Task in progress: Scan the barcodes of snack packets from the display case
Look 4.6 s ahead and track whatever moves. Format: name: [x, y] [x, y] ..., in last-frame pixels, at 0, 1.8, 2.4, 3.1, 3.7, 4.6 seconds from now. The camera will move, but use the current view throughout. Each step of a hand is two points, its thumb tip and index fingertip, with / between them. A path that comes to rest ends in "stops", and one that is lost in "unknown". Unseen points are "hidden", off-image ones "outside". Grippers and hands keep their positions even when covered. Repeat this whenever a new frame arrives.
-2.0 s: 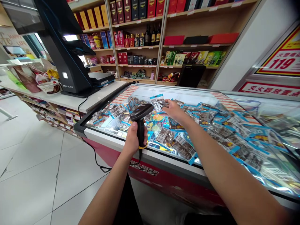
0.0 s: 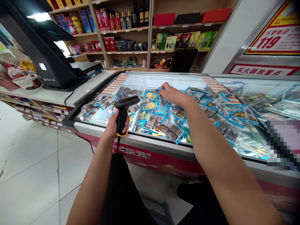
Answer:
blue-edged clear snack packet: [163, 98] [155, 99] [153, 100] [144, 102] hidden hidden
blue-edged clear snack packet: hidden hidden hidden [166, 96] [167, 94] [147, 94]
right hand: [158, 94]/[159, 91] [156, 81]/[142, 90] [151, 94]/[160, 87] [142, 107]/[142, 94] [159, 101]/[172, 90] [142, 103]/[145, 95]

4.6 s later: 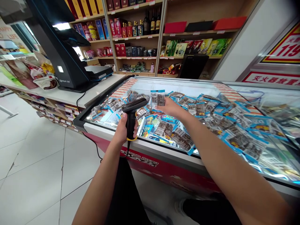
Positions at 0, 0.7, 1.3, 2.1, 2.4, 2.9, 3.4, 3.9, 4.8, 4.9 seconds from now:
black handheld barcode scanner: [132, 112] [132, 111] [132, 111] [133, 113] [133, 113] [133, 111] [133, 111] [133, 112] [140, 116] [140, 116]
blue-edged clear snack packet: [158, 99] [165, 101] [160, 104] hidden hidden hidden hidden hidden hidden hidden
blue-edged clear snack packet: [165, 129] [165, 129] [165, 129] [164, 104] [160, 102] [166, 104] [166, 100] hidden hidden hidden
blue-edged clear snack packet: [183, 139] [183, 139] [183, 139] [183, 139] [183, 139] [183, 139] [183, 139] [184, 138] [171, 99] [171, 99]
left hand: [127, 111]/[136, 117] [127, 111]/[137, 116] [128, 111]/[138, 117] [128, 114]/[138, 118] [128, 112]/[138, 119] [128, 112]/[138, 116] [129, 112]/[138, 116] [129, 112]/[138, 117] [135, 115]/[143, 123] [136, 115]/[143, 123]
right hand: [152, 108]/[155, 100] [160, 106]/[167, 98] [155, 110]/[158, 107] [159, 105]/[161, 95] [157, 107]/[161, 104] [162, 103]/[170, 96] [159, 103]/[162, 97] [168, 136]/[173, 127] [171, 86]/[170, 87] [171, 87]/[171, 88]

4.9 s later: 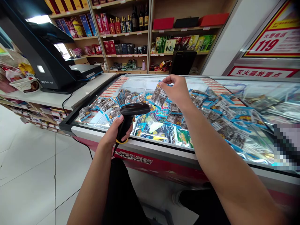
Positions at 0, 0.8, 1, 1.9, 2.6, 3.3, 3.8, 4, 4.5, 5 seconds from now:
black handheld barcode scanner: [130, 116] [123, 111] [124, 111] [124, 111] [124, 111] stops
blue-edged clear snack packet: hidden hidden hidden [169, 95] [171, 86] [156, 91] [162, 90] [160, 97] [160, 95] hidden
left hand: [124, 114]/[134, 122] [120, 109]/[127, 117] [121, 109]/[129, 117] [121, 110]/[130, 116] [119, 111]/[129, 117] [113, 112]/[127, 116] [114, 111]/[128, 115] stops
right hand: [160, 83]/[159, 84] [159, 98]/[159, 97] [154, 99]/[154, 92] [164, 94]/[167, 93] [166, 89]/[172, 85] [153, 97]/[153, 92] [155, 96]/[161, 91] [157, 102]/[160, 97] [158, 98]/[160, 95] [168, 107]/[174, 101]

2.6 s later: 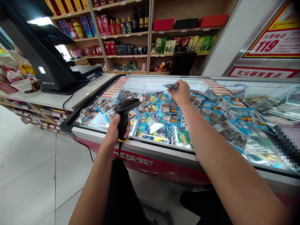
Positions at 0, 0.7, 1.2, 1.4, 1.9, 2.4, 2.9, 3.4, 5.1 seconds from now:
black handheld barcode scanner: [125, 112] [121, 113] [121, 112] [122, 112] [123, 112] [122, 112] [121, 112] [120, 112] [117, 110]
blue-edged clear snack packet: [171, 87] [157, 92] [163, 91] [160, 97] [160, 96] hidden hidden hidden hidden
blue-edged clear snack packet: hidden hidden hidden hidden hidden [172, 101] [160, 89] [150, 96] [154, 94]
left hand: [120, 112]/[129, 118] [114, 113]/[127, 117] [115, 112]/[128, 116] [116, 113]/[128, 116] [116, 113]/[129, 117] [116, 113]/[129, 118] [113, 112]/[127, 116] [112, 111]/[125, 118] [112, 112]/[123, 117]
right hand: [167, 90]/[172, 85] [154, 97]/[153, 92] [156, 96]/[161, 91] [158, 103]/[160, 98] [158, 99]/[160, 96] [169, 107]/[175, 102] [157, 99]/[158, 92] [145, 104]/[147, 96] [152, 97]/[157, 88]

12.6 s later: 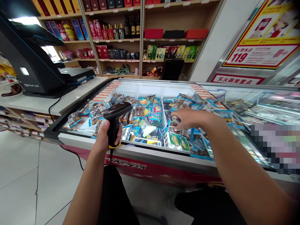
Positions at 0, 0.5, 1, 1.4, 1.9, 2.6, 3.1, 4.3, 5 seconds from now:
blue-edged clear snack packet: [177, 122] [160, 103] [155, 109] [154, 113] [141, 112] hidden hidden hidden hidden
blue-edged clear snack packet: hidden hidden hidden hidden [171, 106] [172, 105] [175, 95] [160, 109] [148, 118]
right hand: [176, 131]/[172, 122] [154, 101]/[156, 101] [153, 102]/[155, 97] [151, 113]/[156, 109] [139, 119]/[139, 110] [169, 108]/[170, 106] [168, 101]/[176, 91] [159, 102]/[159, 100] [149, 126]/[149, 120]

